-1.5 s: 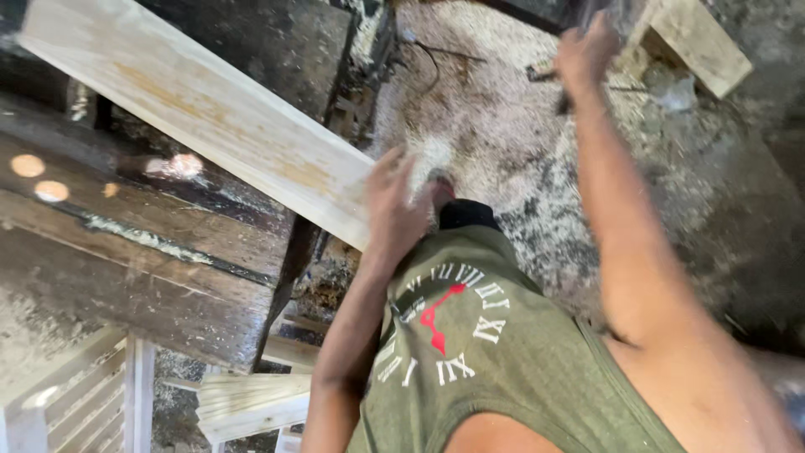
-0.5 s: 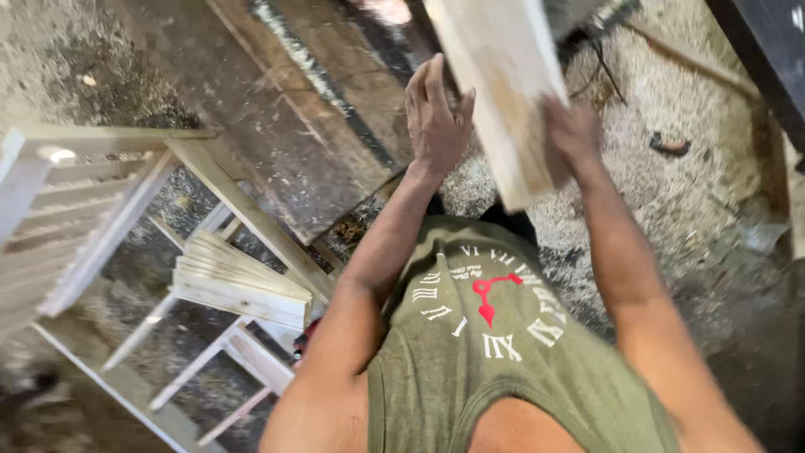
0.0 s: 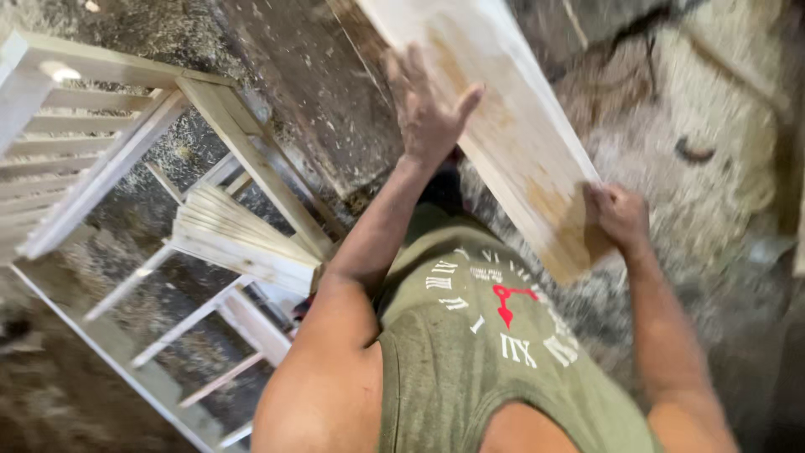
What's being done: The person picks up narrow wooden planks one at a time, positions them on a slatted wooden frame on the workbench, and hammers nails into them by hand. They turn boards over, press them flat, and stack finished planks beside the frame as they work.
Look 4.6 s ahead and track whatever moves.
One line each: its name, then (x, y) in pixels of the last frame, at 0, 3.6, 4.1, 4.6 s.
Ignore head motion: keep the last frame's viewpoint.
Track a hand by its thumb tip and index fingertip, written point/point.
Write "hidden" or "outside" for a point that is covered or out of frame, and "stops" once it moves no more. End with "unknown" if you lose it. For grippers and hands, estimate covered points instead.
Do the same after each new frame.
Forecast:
pale wooden plank with yellowish streaks: (491, 126) outside outside outside
left hand: (478, 90)/(410, 43) outside outside outside
right hand: (592, 180)/(592, 183) outside unknown

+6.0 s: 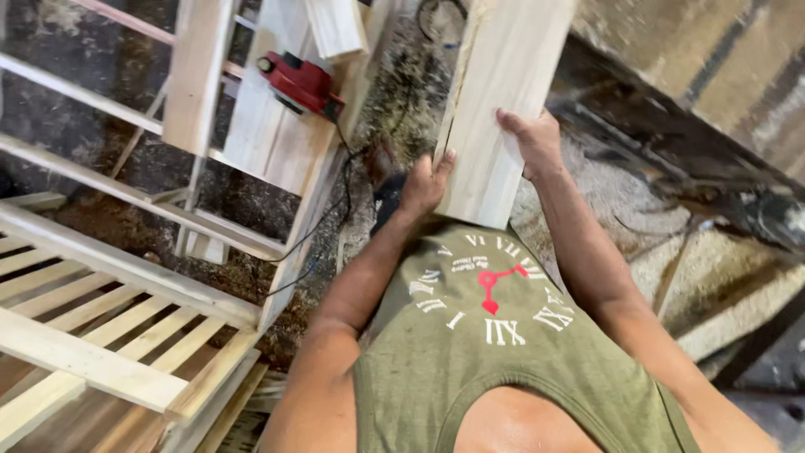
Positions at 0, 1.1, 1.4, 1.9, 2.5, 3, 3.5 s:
pale wooden plank with yellowish streaks: (506, 88) (313, 11) (327, 15) (349, 15) stops
wooden plank with one tan face: (199, 69) (199, 69) (194, 115) (182, 115) (292, 105) (366, 174) (516, 103)
left hand: (453, 154)/(441, 169) (231, 114)/(179, 98) (214, 95)/(169, 69) (167, 98)/(164, 97) (264, 119)/(276, 121) (377, 132)/(414, 150) (508, 175)/(501, 168)
right hand: (500, 113)/(503, 103) (385, 81)/(395, 67) (396, 89)/(406, 74) (446, 126)/(451, 122) (454, 166)/(477, 130) (447, 159)/(454, 125) (593, 103)/(584, 117)

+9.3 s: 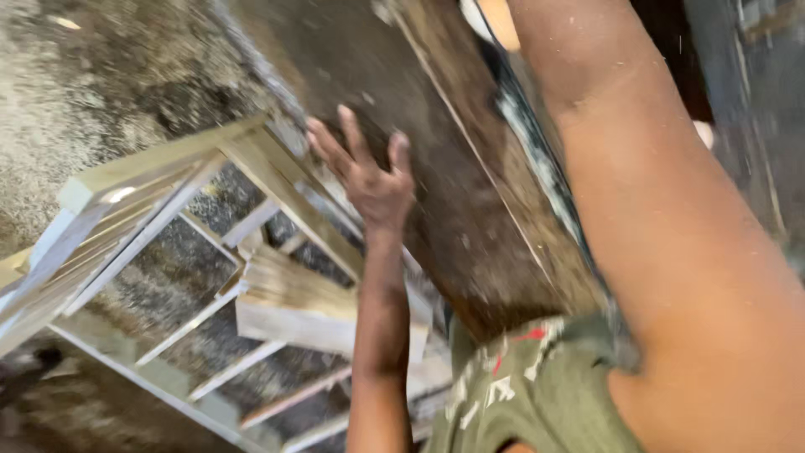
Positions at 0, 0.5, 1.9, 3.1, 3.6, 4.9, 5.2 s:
wooden plank with one tan face: hidden (397, 133) outside (371, 380) (381, 366) (377, 343) (374, 361)
pale wooden plank with a brown patch: hidden hidden (383, 431) (383, 431) hidden hidden (382, 391)
red electric hand planer: (382, 367) (382, 367) (382, 367) (392, 350) (504, 383) (484, 332) (484, 332)
left hand: (403, 138)/(344, 111) (375, 123)/(315, 120) (480, 400)/(468, 380) (382, 364)/(386, 359) (514, 397)/(508, 395) unknown

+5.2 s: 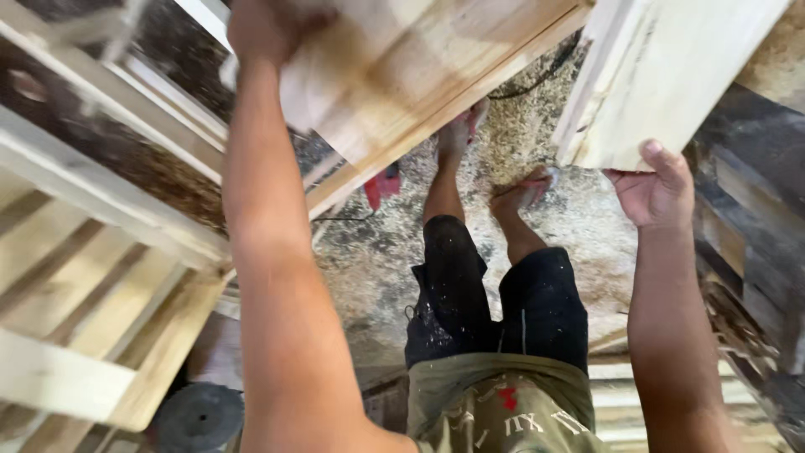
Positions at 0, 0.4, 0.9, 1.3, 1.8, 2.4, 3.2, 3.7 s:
wooden plank with one tan face: (679, 76) outside stops
pale wooden plank with a brown patch: (365, 50) (426, 92) (569, 373) outside outside outside outside outside
left hand: (336, 24)/(285, 1) (337, 183)/(301, 185) (440, 357)/(393, 363) outside/(765, 388) outside outside outside outside
right hand: (648, 142)/(639, 111) (654, 201)/(657, 176) (645, 316)/(641, 295) (719, 418)/(701, 371) (751, 440)/(804, 422) outside outside (746, 427)/(692, 399)

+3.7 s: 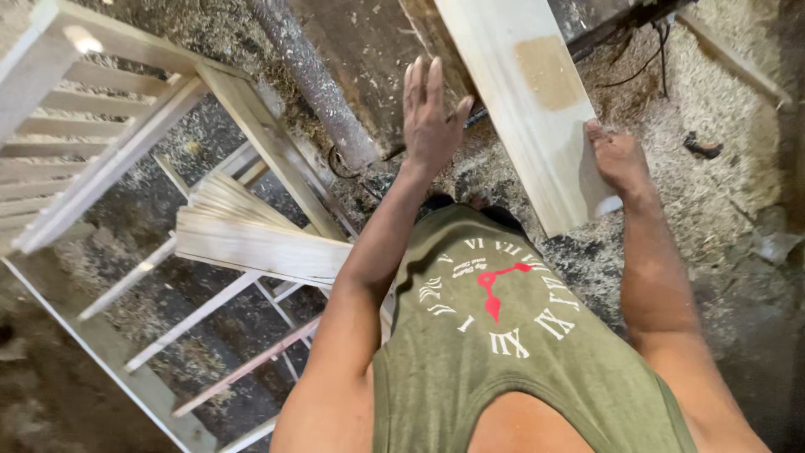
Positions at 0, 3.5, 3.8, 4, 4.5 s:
pale wooden plank with a brown patch: (526, 101) hidden outside outside (427, 107)
left hand: (473, 93)/(433, 50) outside outside (322, 17)/(303, 33) (436, 176)/(464, 157)

